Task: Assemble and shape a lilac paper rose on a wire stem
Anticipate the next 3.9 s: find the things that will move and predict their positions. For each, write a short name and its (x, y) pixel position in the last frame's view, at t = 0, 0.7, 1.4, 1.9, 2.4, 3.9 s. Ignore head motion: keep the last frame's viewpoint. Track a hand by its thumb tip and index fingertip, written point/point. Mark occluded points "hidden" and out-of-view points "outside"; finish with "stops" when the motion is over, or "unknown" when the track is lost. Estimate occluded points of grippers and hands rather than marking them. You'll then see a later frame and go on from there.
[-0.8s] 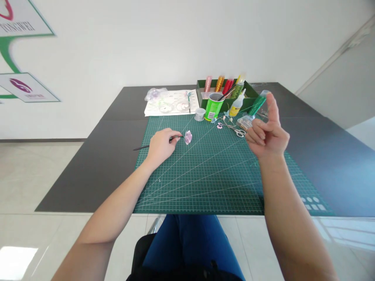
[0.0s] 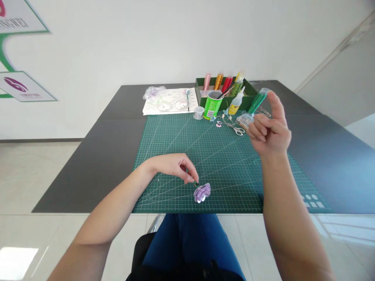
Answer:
lilac rose on a dark stem: (202, 193) (223, 200) (198, 136) (186, 124) (194, 127) (199, 132)
left hand: (193, 185)/(198, 186) (211, 192)/(217, 193) (187, 146)/(188, 135) (178, 137)/(180, 135) (186, 136)/(187, 132) (188, 139)/(190, 135)
right hand: (258, 121)/(268, 94) (236, 126)/(233, 107) (221, 136)/(215, 123) (228, 135)/(221, 129) (247, 126)/(248, 120) (197, 145)/(190, 144)

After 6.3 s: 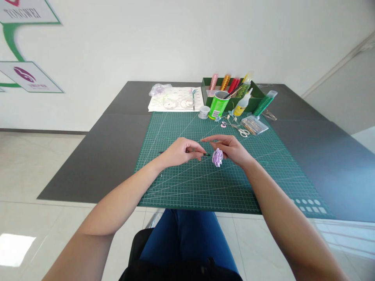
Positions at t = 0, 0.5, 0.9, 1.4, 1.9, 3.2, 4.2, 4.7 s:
lilac rose on a dark stem: (217, 158) (216, 156) (217, 158) (217, 154) (214, 146) (210, 140) (208, 143) (211, 153)
left hand: (204, 156)/(207, 156) (202, 155)/(206, 156) (203, 157)/(206, 158) (203, 154)/(205, 154) (201, 149)/(203, 148) (199, 143)/(200, 140) (196, 144)/(198, 145) (198, 150)/(202, 151)
right hand: (209, 144)/(201, 143) (211, 142)/(202, 138) (216, 141)/(206, 136) (209, 142)/(202, 141) (207, 147)/(201, 146) (205, 152)/(197, 152) (209, 168)/(200, 171) (217, 158)/(206, 156)

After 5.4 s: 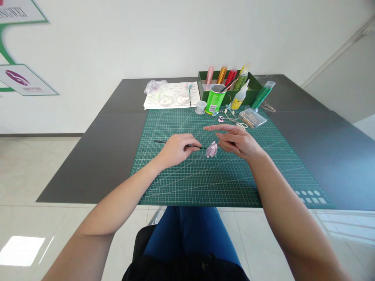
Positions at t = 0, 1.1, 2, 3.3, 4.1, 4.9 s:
lilac rose on a dark stem: (212, 150) (217, 149) (216, 142) (208, 128) (204, 127) (204, 127)
thin green thread: hidden hidden (216, 156) (212, 145) hidden hidden
left hand: (200, 149)/(202, 149) (204, 149)/(202, 149) (202, 146)/(201, 142) (198, 136)/(196, 132) stops
right hand: (216, 135)/(204, 130) (211, 144)/(199, 137) (207, 146)/(200, 144) (213, 135)/(211, 131) (233, 123)/(236, 118) (192, 150)/(185, 140)

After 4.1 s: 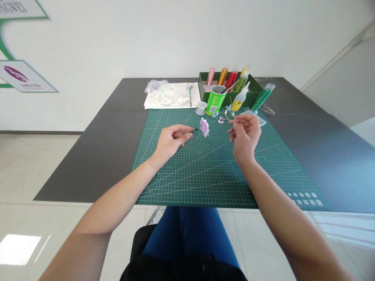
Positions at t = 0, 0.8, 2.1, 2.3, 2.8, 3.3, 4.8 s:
lilac rose on a dark stem: (204, 127) (204, 128) (206, 138) (207, 141) (203, 134) (197, 128) hidden
thin green thread: hidden hidden (202, 159) (202, 159) (202, 160) hidden outside
left hand: (193, 136)/(193, 131) (195, 136)/(194, 133) (195, 142)/(196, 142) (196, 144)/(197, 145) (192, 137)/(194, 136) (185, 131)/(188, 132) unknown
right hand: (232, 125)/(236, 120) (192, 150)/(185, 141) (208, 146)/(197, 147) (210, 145)/(200, 148) (210, 150)/(199, 152) (206, 151)/(194, 152) outside

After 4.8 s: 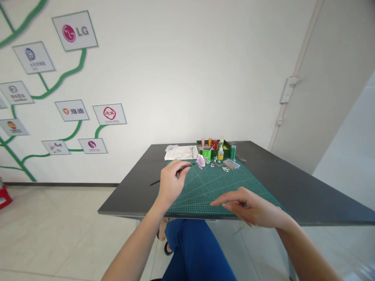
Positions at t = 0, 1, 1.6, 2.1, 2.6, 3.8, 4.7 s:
lilac rose on a dark stem: (200, 162) (178, 165) (176, 165) (213, 189) (214, 201) (230, 224) (226, 222)
left hand: (188, 167)/(192, 167) (173, 175)/(171, 171) (170, 177)/(168, 171) (199, 198)/(201, 195) (198, 210)/(204, 208) (211, 226)/(217, 228) (206, 225)/(211, 229)
right hand: (222, 204)/(210, 207) (242, 206)/(239, 207) (252, 201)/(250, 185) (259, 201)/(251, 192) (222, 230)/(209, 223) (233, 214)/(214, 201) (218, 218)/(207, 212)

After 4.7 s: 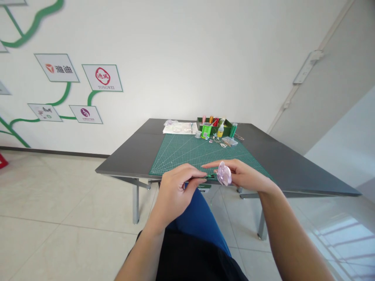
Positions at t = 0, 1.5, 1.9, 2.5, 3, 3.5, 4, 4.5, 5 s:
lilac rose on a dark stem: (224, 174) (212, 162) (217, 164) (218, 166) (220, 167) (220, 169) (220, 170) (219, 173) (225, 180)
left hand: (204, 177)/(208, 179) (196, 170)/(201, 168) (201, 171)/(207, 170) (202, 173)/(208, 171) (202, 172)/(209, 173) (202, 174)/(209, 175) (201, 174)/(208, 175) (199, 175)/(207, 178) (203, 179)/(211, 181)
right hand: (214, 175)/(204, 171) (226, 184)/(223, 190) (217, 183)/(215, 171) (214, 182)/(201, 176) (215, 184)/(203, 176) (215, 185)/(203, 177) (215, 186)/(203, 179) (242, 192)/(222, 192) (232, 165)/(217, 155)

